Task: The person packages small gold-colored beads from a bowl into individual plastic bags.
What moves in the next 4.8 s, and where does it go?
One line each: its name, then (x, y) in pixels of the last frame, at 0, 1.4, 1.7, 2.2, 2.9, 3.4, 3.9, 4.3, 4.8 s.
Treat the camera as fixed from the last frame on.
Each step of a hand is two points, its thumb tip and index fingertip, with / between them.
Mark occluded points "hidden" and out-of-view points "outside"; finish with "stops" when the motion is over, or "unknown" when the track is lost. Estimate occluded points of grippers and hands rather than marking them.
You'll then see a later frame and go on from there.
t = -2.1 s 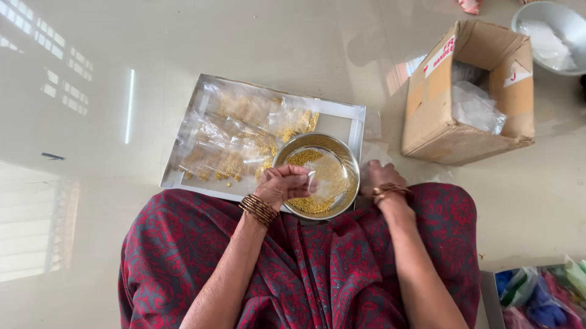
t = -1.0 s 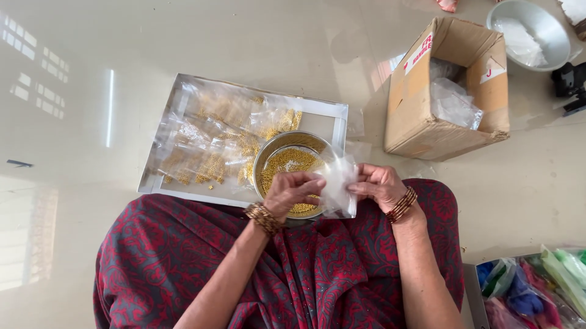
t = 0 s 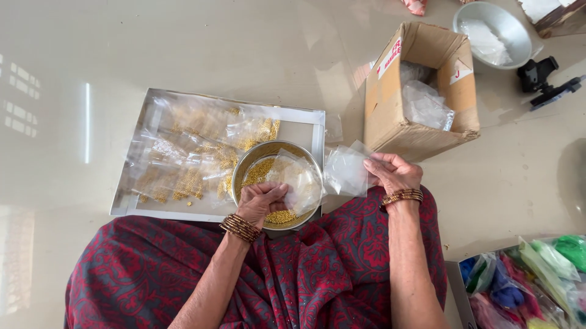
small clear plastic bag: (295, 181) (302, 173) (319, 171) hidden hidden hidden hidden hidden hidden
small clear plastic bag: hidden (362, 160) (371, 159) (364, 167) (285, 200) (284, 201) (277, 195) (274, 201) (276, 200)
left hand: (282, 187)/(288, 189) (299, 177)/(303, 182) (320, 169)/(322, 175) (350, 202)/(330, 164) (275, 204)/(272, 212) (263, 194)/(264, 201) (272, 191)/(259, 182) (277, 191)/(273, 189) (277, 191)/(277, 194)
right hand: (368, 161)/(374, 155) (389, 163)/(379, 145) (400, 160)/(391, 143) (393, 160)/(389, 145) (304, 189)/(298, 192) (300, 197)/(301, 202) (287, 199)/(298, 202) (275, 208)/(275, 202) (277, 206)/(282, 208)

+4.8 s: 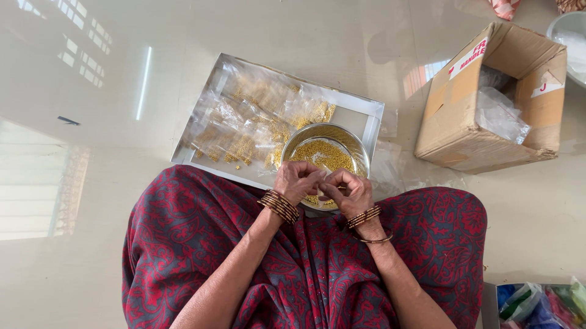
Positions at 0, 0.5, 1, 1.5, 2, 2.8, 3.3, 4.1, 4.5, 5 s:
small clear plastic bag: (321, 180) (314, 176) (325, 176) (325, 178) (315, 178) (316, 176) (304, 167) (300, 164) (307, 166) (311, 169)
left hand: (323, 172)/(322, 175) (310, 169)/(310, 171) (317, 175)/(319, 162) (313, 181)/(323, 174) (308, 178)/(311, 174) (314, 177)/(314, 177) (289, 168)/(293, 166) (292, 161)/(299, 151) (297, 163)/(307, 153) (321, 177)/(304, 169)
right hand: (323, 185)/(327, 188) (310, 187)/(316, 186) (330, 175)/(339, 173) (330, 178)/(335, 174) (321, 195)/(312, 182) (311, 196)/(315, 191) (313, 200)/(326, 171) (301, 190)/(302, 184) (306, 198)/(323, 165) (314, 191)/(313, 184)

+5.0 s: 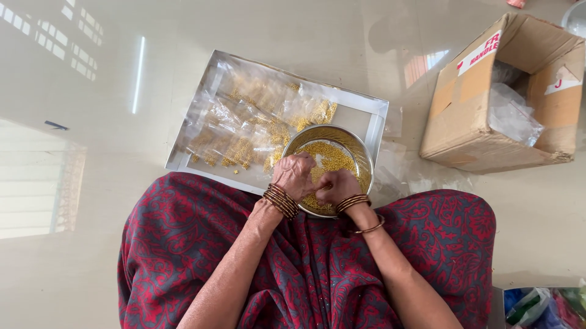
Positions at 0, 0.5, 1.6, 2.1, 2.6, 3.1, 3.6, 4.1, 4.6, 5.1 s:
small clear plastic bag: (317, 170) (326, 173) (311, 169) (322, 171) (332, 158) (332, 165) (346, 150) (353, 106) (332, 106) (358, 114)
left hand: (327, 178)/(309, 170) (323, 179)/(325, 170) (300, 158)/(310, 147) (318, 160)/(326, 156) (323, 168)/(329, 163) (316, 158)/(324, 163) (299, 146)/(311, 158) (305, 158)/(311, 166) stops
right hand: (319, 191)/(318, 184) (329, 169)/(330, 165) (312, 201)/(320, 190) (328, 173)/(330, 166) (346, 163)/(346, 157) (348, 166)/(347, 167) (360, 161)/(358, 158) (356, 104)/(357, 105) (324, 111)/(334, 111) (362, 185)/(382, 157)

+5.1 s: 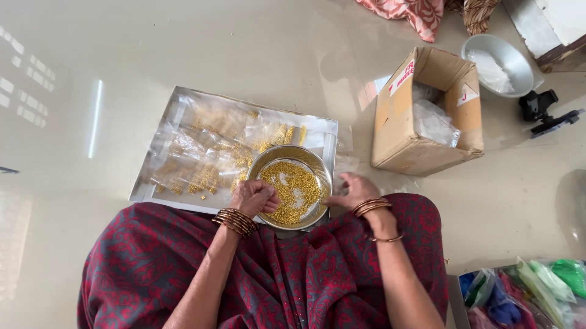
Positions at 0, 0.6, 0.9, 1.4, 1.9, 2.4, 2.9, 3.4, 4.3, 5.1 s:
small clear plastic bag: hidden (345, 183) (346, 180) (345, 179) (308, 204) (297, 199) (299, 197) (291, 195) (296, 199) (290, 199)
left hand: (272, 186)/(276, 194) (268, 185)/(272, 192) (267, 182)/(272, 190) (266, 174)/(270, 179) (290, 194)/(294, 195) (284, 188)/(285, 191) (287, 190)/(290, 195) (294, 190)/(281, 196) (292, 190)/(292, 196) (292, 195)/(286, 195)
right hand: (325, 202)/(340, 175) (330, 203)/(337, 180) (342, 207)/(345, 191) (352, 185)/(356, 187) (323, 179)/(317, 179) (316, 197)/(311, 196) (315, 195)/(319, 204) (296, 204)/(311, 206) (289, 207)/(306, 209) (295, 201)/(295, 198)

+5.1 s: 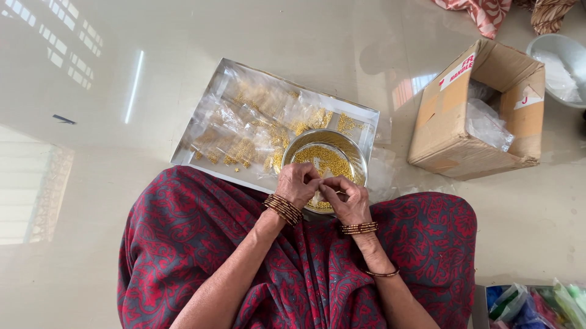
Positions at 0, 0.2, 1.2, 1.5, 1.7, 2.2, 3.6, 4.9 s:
small clear plastic bag: (320, 185) (321, 182) (320, 174) (320, 176) (317, 172) (288, 155) (310, 178) (310, 176)
left hand: (321, 181)/(315, 180) (319, 179)/(315, 175) (315, 184)/(324, 176) (308, 186)/(315, 179) (312, 187)/(315, 181) (273, 152)/(284, 145) (306, 176)/(303, 175) (304, 172)/(309, 161)
right hand: (324, 187)/(324, 184) (325, 188)/(327, 182) (325, 184)/(331, 181) (321, 197)/(315, 184) (319, 196)/(315, 184) (315, 164)/(314, 151) (320, 187)/(318, 187) (306, 203)/(316, 193)

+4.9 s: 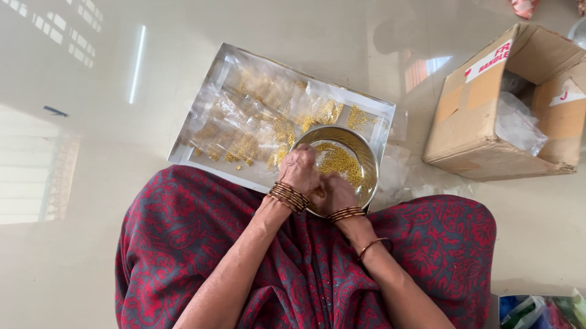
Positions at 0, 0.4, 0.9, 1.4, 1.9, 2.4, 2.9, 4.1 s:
small clear plastic bag: (316, 170) (324, 171) (325, 172) (329, 165) (331, 163) (336, 158) (332, 154) (331, 159)
left hand: (310, 166)/(316, 155) (315, 173)/(315, 167) (320, 168)/(325, 156) (320, 154)/(320, 139) (321, 155)/(323, 157) (319, 151)/(322, 154) stops
right hand: (311, 197)/(322, 188) (332, 171)/(331, 166) (334, 182)/(336, 166) (342, 163)/(345, 157) (345, 169)/(339, 154) (350, 164)/(351, 155) (348, 165)/(355, 154) (348, 168)/(349, 161)

